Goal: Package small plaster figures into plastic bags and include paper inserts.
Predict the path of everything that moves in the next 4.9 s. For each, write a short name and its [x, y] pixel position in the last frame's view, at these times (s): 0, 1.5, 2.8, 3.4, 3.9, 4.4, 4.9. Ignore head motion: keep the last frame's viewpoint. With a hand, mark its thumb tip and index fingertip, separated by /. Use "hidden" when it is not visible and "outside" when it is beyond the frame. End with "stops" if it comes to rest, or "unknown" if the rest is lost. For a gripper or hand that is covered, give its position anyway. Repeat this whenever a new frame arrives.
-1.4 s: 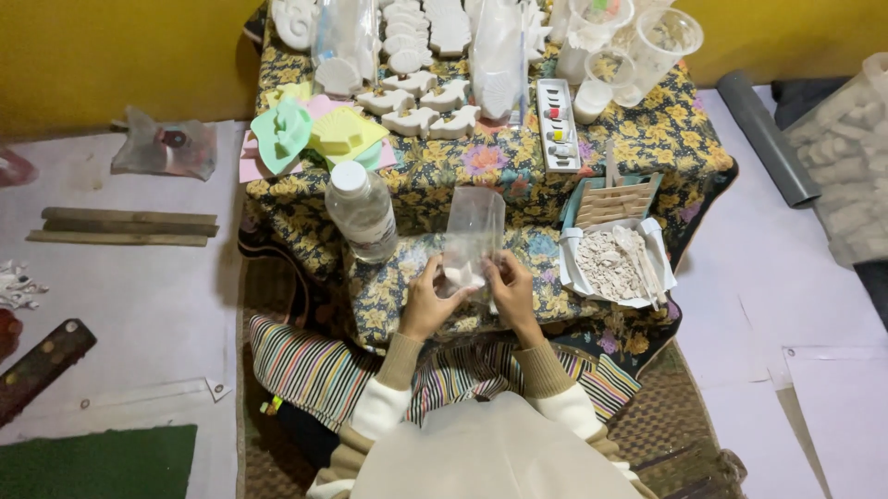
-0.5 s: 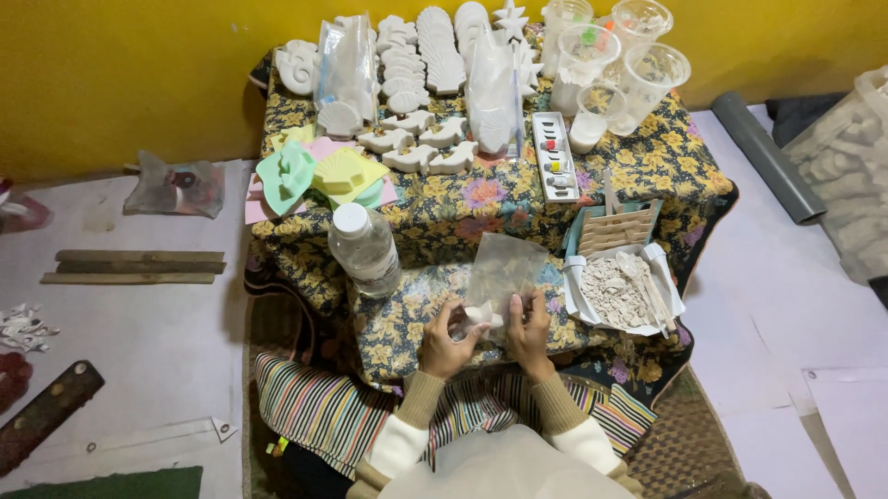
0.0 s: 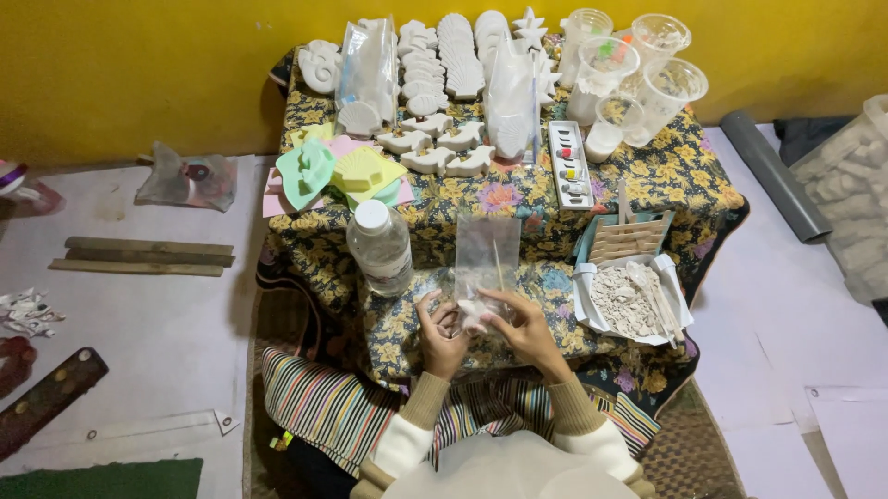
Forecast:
clear plastic bag with plaster figures: [484, 273] [306, 42] [315, 63] stops
yellow silicone shell mold: [366, 172] [366, 172] [366, 172] [357, 163] [354, 154] [355, 166] [355, 166]
left hand: [477, 322]/[435, 293] [485, 305]/[463, 286] [470, 304]/[472, 304] [471, 305]/[472, 306] [472, 304]/[473, 306] [462, 310]/[467, 302] [451, 337]/[452, 321]
right hand: [479, 322]/[479, 294] [321, 81]/[320, 45] [409, 185]/[403, 166] [359, 181]/[355, 148] [373, 171]/[372, 144] [541, 249]/[534, 248] [338, 246]/[338, 213]

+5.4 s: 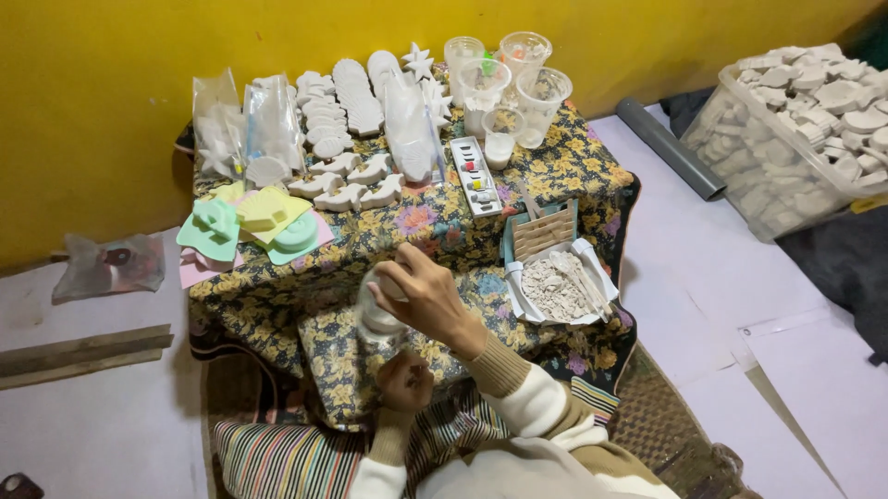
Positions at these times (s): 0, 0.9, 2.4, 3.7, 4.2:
clear water bottle with white cap: [383, 308] [491, 293] [491, 293] [612, 282] [688, 44]
clear plastic cup with plaster residue: [522, 60] [522, 60] [567, 147] [576, 133] [576, 133]
left hand: [422, 362]/[426, 370] [421, 359]/[428, 360] [426, 363]/[432, 363] [428, 359]/[434, 359] [437, 348]/[444, 348]
right hand: [371, 288]/[378, 267] [528, 175]/[534, 169] [571, 161]/[582, 154] [626, 213]/[654, 224] outside

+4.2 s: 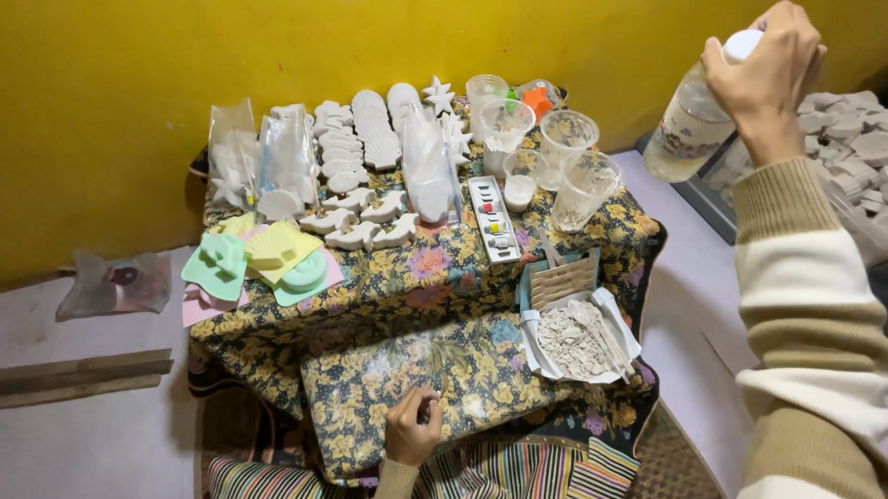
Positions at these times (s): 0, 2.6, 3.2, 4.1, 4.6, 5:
clear water bottle with white cap: [697, 114] [536, 132] stops
left hand: [431, 401]/[438, 401] [439, 380]/[439, 374] [423, 373]/[423, 362] [394, 348]/[383, 338] [388, 345]/[372, 334] [374, 346]/[362, 339]

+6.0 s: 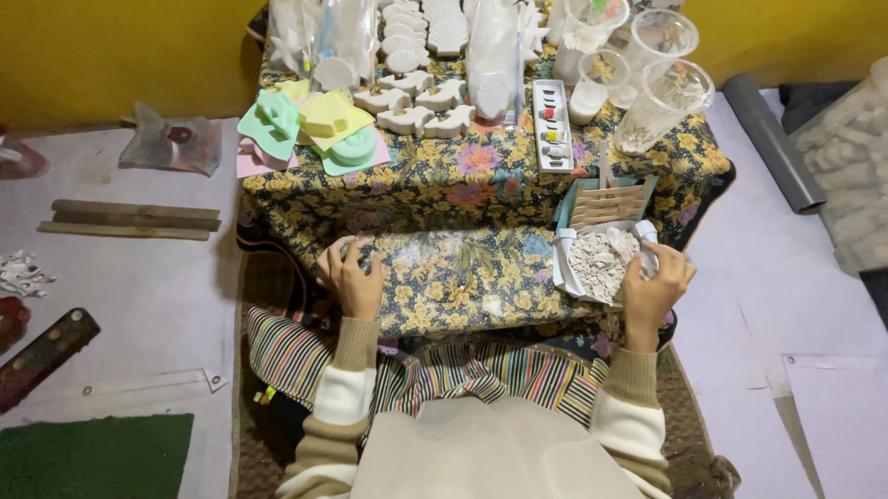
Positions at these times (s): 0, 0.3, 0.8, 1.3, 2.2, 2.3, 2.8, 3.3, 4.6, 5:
light blue paper sheet: [610, 191] [610, 191] [605, 183] [607, 185] [571, 173] [538, 206] [413, 293] [349, 271] [357, 230] [369, 224]
left hand: [373, 257]/[368, 248] [385, 262]/[380, 270] [372, 285]/[371, 273] [367, 287]/[366, 276] [368, 287]/[367, 277] [382, 289]/[383, 279] [415, 294]/[407, 286] [346, 271]/[330, 268] [350, 229]/[344, 221] [366, 227]/[359, 221]
right hand: [638, 256]/[641, 245] [599, 208]/[598, 193] [586, 190]/[585, 184] [587, 186]/[590, 185] [631, 179]/[632, 179] [591, 213]/[589, 214] [438, 319]/[438, 307] [475, 288]/[477, 268] [531, 281]/[535, 267] [550, 281]/[556, 268]

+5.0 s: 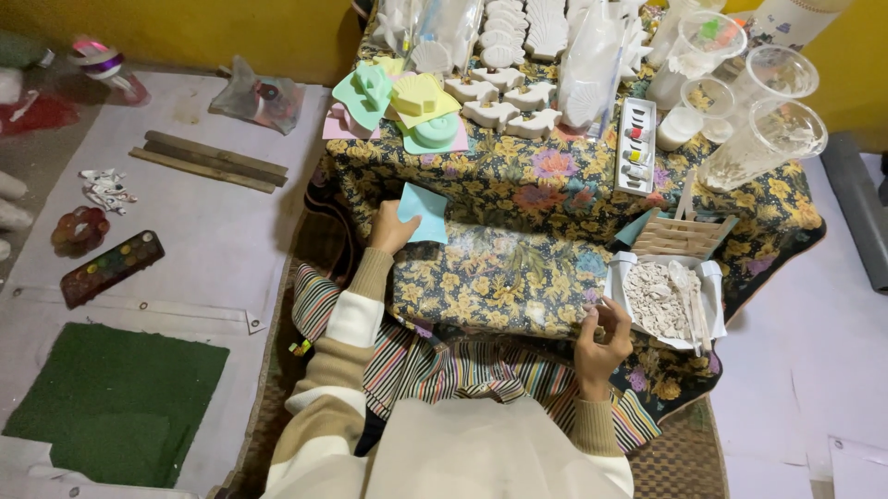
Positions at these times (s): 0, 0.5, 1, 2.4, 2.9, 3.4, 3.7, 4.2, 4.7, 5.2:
light blue paper sheet: [423, 213] [455, 230] [470, 235] [442, 239] [427, 239] [463, 245] [463, 261] [465, 283] [454, 267] [481, 244]
left hand: [418, 215]/[413, 209] [449, 235]/[448, 232] [465, 239]/[463, 231] [439, 236]/[435, 226] [423, 240]/[416, 239] [457, 244]/[453, 233] [455, 262]/[449, 257] [457, 282]/[453, 275] [448, 269]/[442, 269] [473, 240]/[475, 230]
right hand: [594, 308]/[604, 296] [600, 312]/[611, 300] [604, 315]/[615, 302] [611, 318]/[622, 305] [610, 318]/[622, 306] [614, 322]/[627, 309] [616, 325]/[627, 312] [612, 321]/[622, 310] [613, 323]/[623, 312] [619, 327]/[630, 315]

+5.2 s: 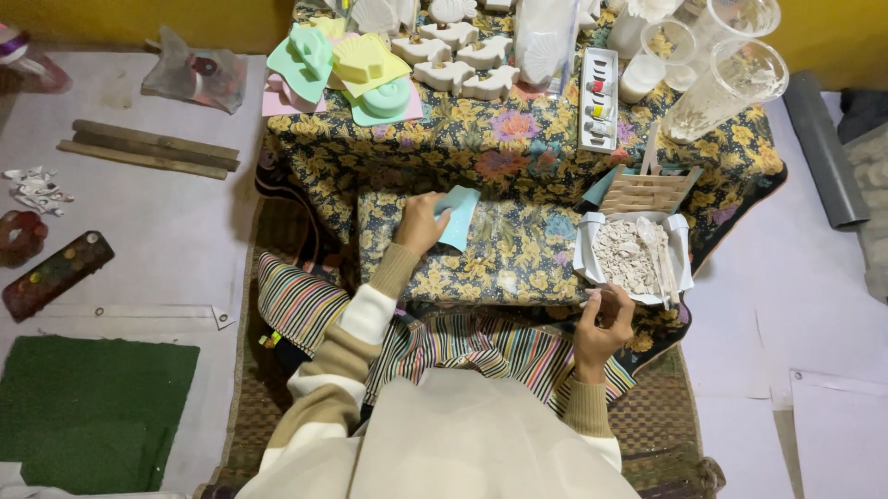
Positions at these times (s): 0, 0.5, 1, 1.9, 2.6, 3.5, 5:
light blue paper sheet: [455, 218] [461, 197] [469, 206] [481, 219] [480, 217] [552, 218] [411, 203]
left hand: [447, 214]/[448, 203] [452, 193]/[449, 180] [468, 201]/[469, 185] [477, 213]/[482, 199] [477, 214]/[474, 198] [548, 216]/[548, 204] [408, 199]/[398, 189]
right hand: [600, 292]/[610, 279] [600, 292]/[611, 280] [604, 295]/[615, 283] [600, 294]/[612, 283] [601, 294]/[611, 283] [605, 294]/[614, 283] [481, 298]/[475, 294]

